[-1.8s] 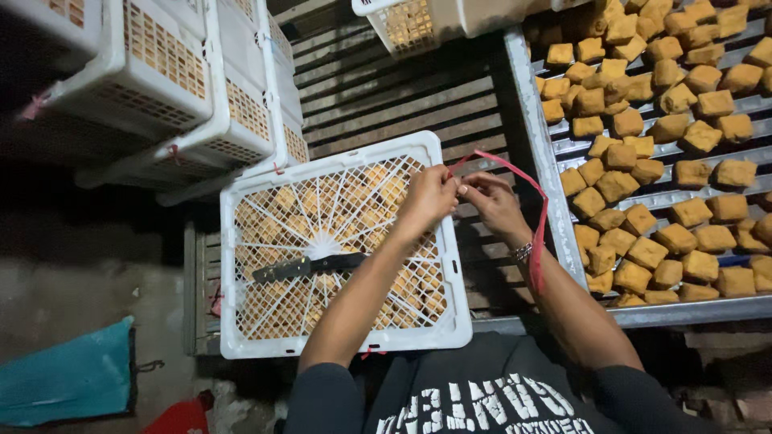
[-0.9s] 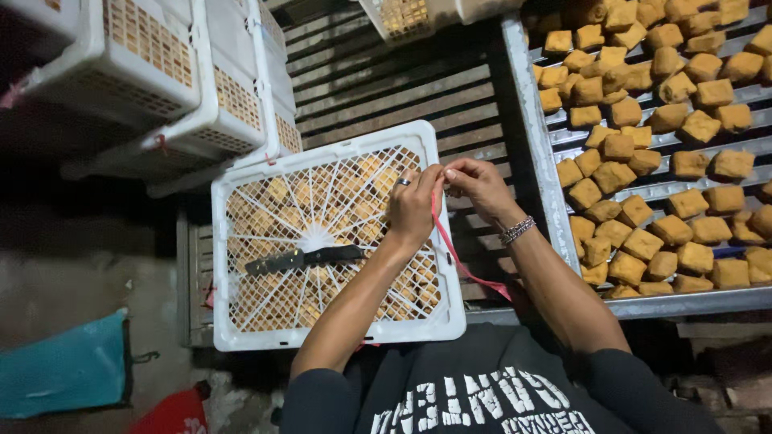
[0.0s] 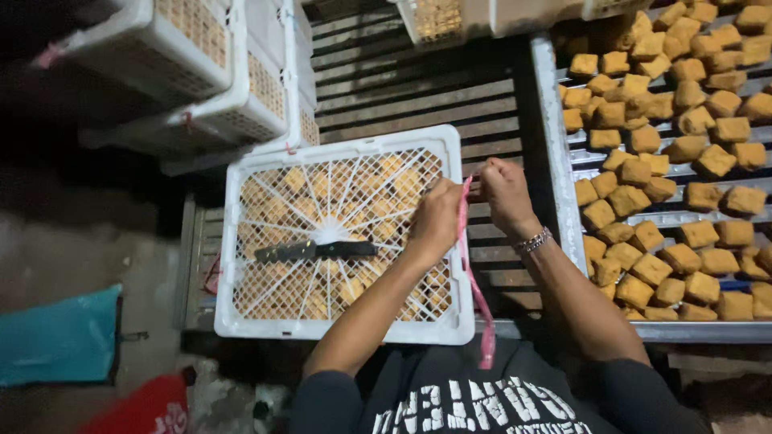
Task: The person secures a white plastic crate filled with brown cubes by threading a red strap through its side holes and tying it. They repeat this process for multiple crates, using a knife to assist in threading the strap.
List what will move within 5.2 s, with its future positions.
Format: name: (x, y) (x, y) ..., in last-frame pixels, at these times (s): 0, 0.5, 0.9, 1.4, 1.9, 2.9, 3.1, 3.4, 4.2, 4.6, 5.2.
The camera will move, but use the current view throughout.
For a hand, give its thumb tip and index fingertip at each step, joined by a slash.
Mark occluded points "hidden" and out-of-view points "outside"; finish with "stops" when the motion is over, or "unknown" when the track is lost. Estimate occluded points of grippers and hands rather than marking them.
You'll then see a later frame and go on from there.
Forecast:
red plastic strap: (468, 265) (434, 131) (348, 158) (370, 175) (347, 171) (313, 234) (311, 264) (247, 172) outside (14, 118) (162, 297)
black-handled knife: (315, 251) (315, 251) (391, 230) (488, 204) (564, 118) outside outside outside hidden hidden hidden
white lidded crate of brown cubes: (340, 235) (340, 235) (340, 235) (340, 235) (340, 235) (421, 192) (430, 191) (430, 191) (430, 191) (430, 191) hidden
white lidded crate of brown cubes: hidden hidden hidden hidden hidden hidden hidden hidden outside (340, 13) (415, 189)
left hand: (461, 196)/(464, 188) (407, 92)/(419, 102) (406, 116)/(396, 91) (451, 175)/(449, 175) (437, 141)/(439, 144) (306, 217)/(310, 221) (296, 199)/(299, 199) (246, 169)/(266, 184) outside outside (171, 337)/(190, 282)
right hand: (485, 163)/(483, 179) (421, 218)/(411, 208) (390, 255)/(366, 237) (515, 219)/(503, 191) (590, 146)/(574, 132) (489, 69)/(493, 66) outside outside outside outside (621, 12)/outside

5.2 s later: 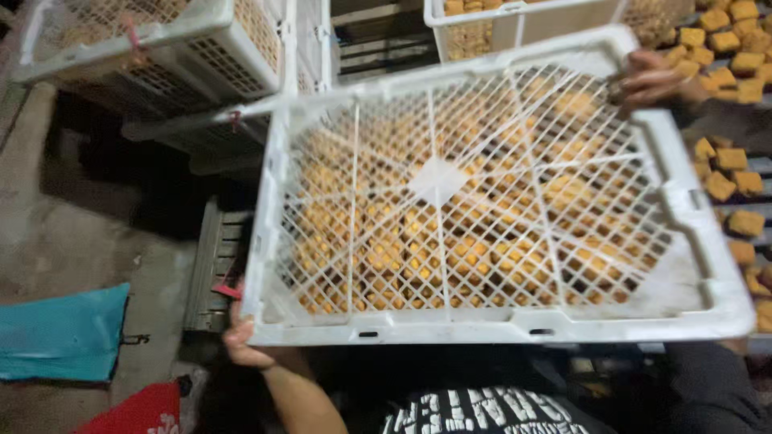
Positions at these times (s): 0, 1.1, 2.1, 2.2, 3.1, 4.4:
red plastic strap: (227, 291) (146, 425) outside outside outside (237, 408)
white lidded crate of brown cubes: (464, 205) (377, 276) (311, 304) (319, 301) outside outside
left hand: (235, 328)/(250, 279) (173, 417)/(185, 387) outside outside outside outside
right hand: (634, 72)/(630, 41) (604, 194)/(572, 144) unknown

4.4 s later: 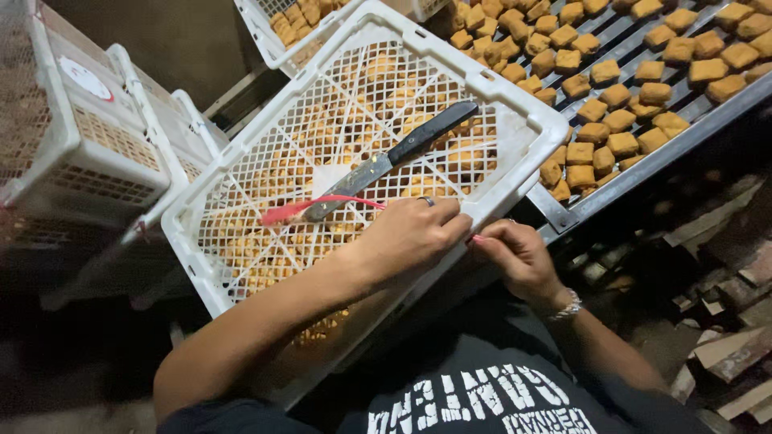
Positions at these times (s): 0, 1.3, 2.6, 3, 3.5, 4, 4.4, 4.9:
red plastic strap: (338, 200) (502, 329) (588, 298) (585, 250) (557, 154) (536, 274) (496, 296) (597, 267)
left hand: (449, 233)/(452, 225) (480, 218)/(491, 210) (500, 231)/(494, 217) (500, 229)/(498, 220) (492, 218)/(487, 215) (484, 238)/(489, 223) (484, 236)/(503, 209) (504, 234)/(514, 220)
right hand: (484, 243)/(479, 248) (502, 228)/(510, 206) (516, 256)/(509, 267) (521, 238)/(525, 218) (506, 225)/(503, 227) (497, 227)/(497, 226) (506, 215)/(500, 218) (529, 238)/(532, 231)

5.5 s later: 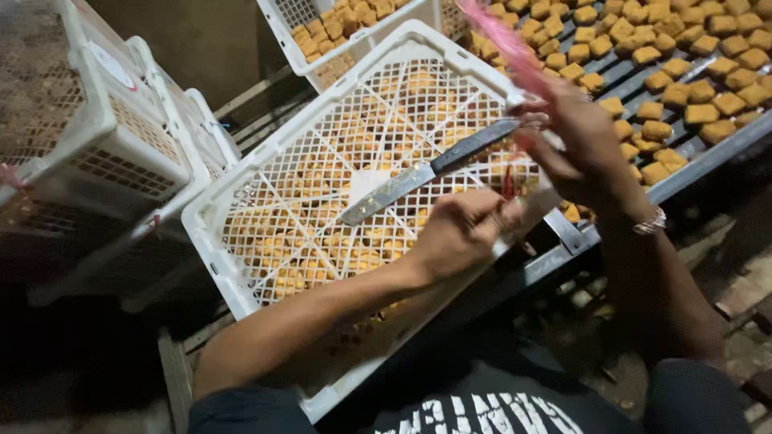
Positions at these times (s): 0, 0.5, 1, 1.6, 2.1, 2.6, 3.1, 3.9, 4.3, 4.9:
red plastic strap: (519, 66) (441, 154) (395, 170) (387, 182) (353, 169) (281, 115) (207, 281) (349, 199) (370, 188) (360, 194)
black-handled knife: (431, 170) (493, 215) (548, 255) (582, 215) (614, 184) (381, 164) stops
left hand: (510, 216)/(509, 226) (479, 161)/(494, 128) (493, 230)/(489, 228) (489, 214)/(488, 213) (491, 180)/(488, 191) (304, 132)/(318, 116) (198, 282)/(193, 273) (326, 324)/(331, 305) (356, 318)/(356, 310) (340, 330)/(317, 294)
right hand: (514, 145)/(501, 103) (714, 134)/(689, 122) (613, 252)/(556, 238) (633, 233)/(592, 200) (623, 210)/(585, 187) (346, 180)/(316, 124) (267, 241)/(256, 240) (361, 271)/(330, 255) (396, 272)/(348, 258) (380, 294)/(361, 283)

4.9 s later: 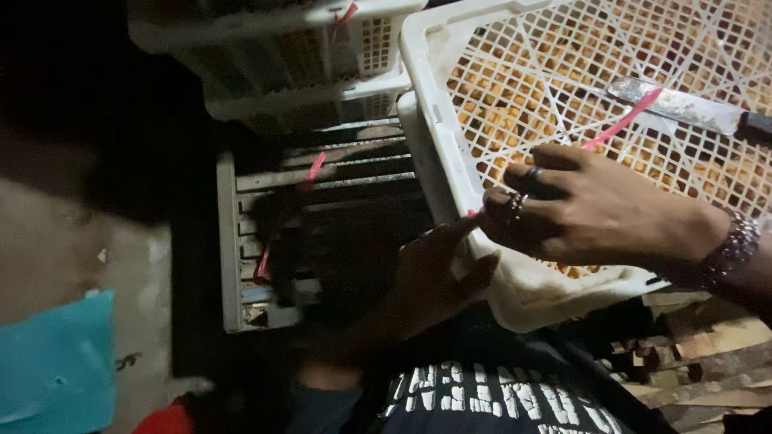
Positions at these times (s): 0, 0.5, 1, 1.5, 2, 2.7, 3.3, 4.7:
red plastic strap: (606, 135) (579, 158) (600, 161) (541, 188) (489, 212) (450, 199) (382, 235) (389, 259)
left hand: (494, 264)/(477, 217) (451, 237)/(445, 211) (468, 231)/(463, 230) (469, 241)/(463, 217) (441, 238)/(437, 246) (468, 220)/(468, 211) (453, 219)/(451, 216) (451, 223)/(446, 228)
right hand: (536, 245)/(507, 223) (526, 242)/(516, 228) (516, 216)/(523, 225) (534, 210)/(564, 226) (555, 198)/(513, 175) (494, 199)/(473, 182) (503, 208)/(469, 182) (516, 200)/(488, 184)

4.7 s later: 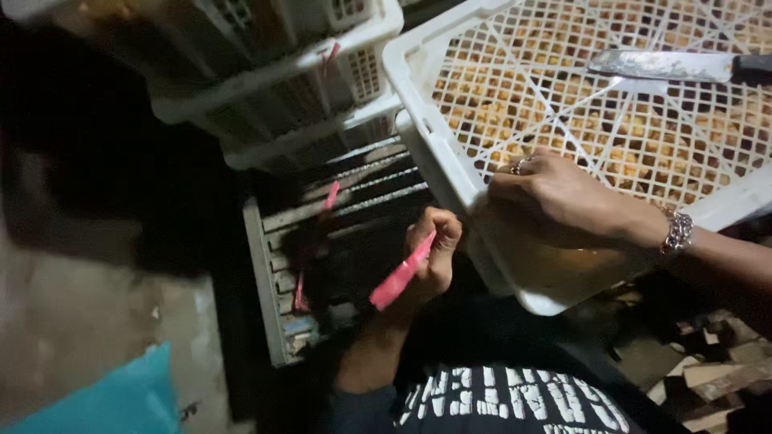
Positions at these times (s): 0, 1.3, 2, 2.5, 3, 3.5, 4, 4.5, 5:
red plastic strap: (408, 268) (432, 241) (423, 229) (504, 220) (500, 191) (475, 255) (508, 286) (550, 244) (504, 239)
left hand: (459, 220)/(456, 227) (454, 230)/(460, 227) (460, 196)/(450, 207) (437, 230)/(445, 211) (450, 248)/(447, 229) (455, 231)/(456, 220) (463, 208)/(464, 206) (445, 206)/(442, 209) (465, 221)/(471, 224)
right hand: (522, 187)/(492, 178) (504, 197)/(475, 199) (494, 180)/(472, 175) (477, 199)/(448, 199) (488, 204)/(452, 195) (489, 210)/(452, 194) (498, 218)/(472, 211) (540, 193)/(503, 188) (474, 251)/(476, 254)

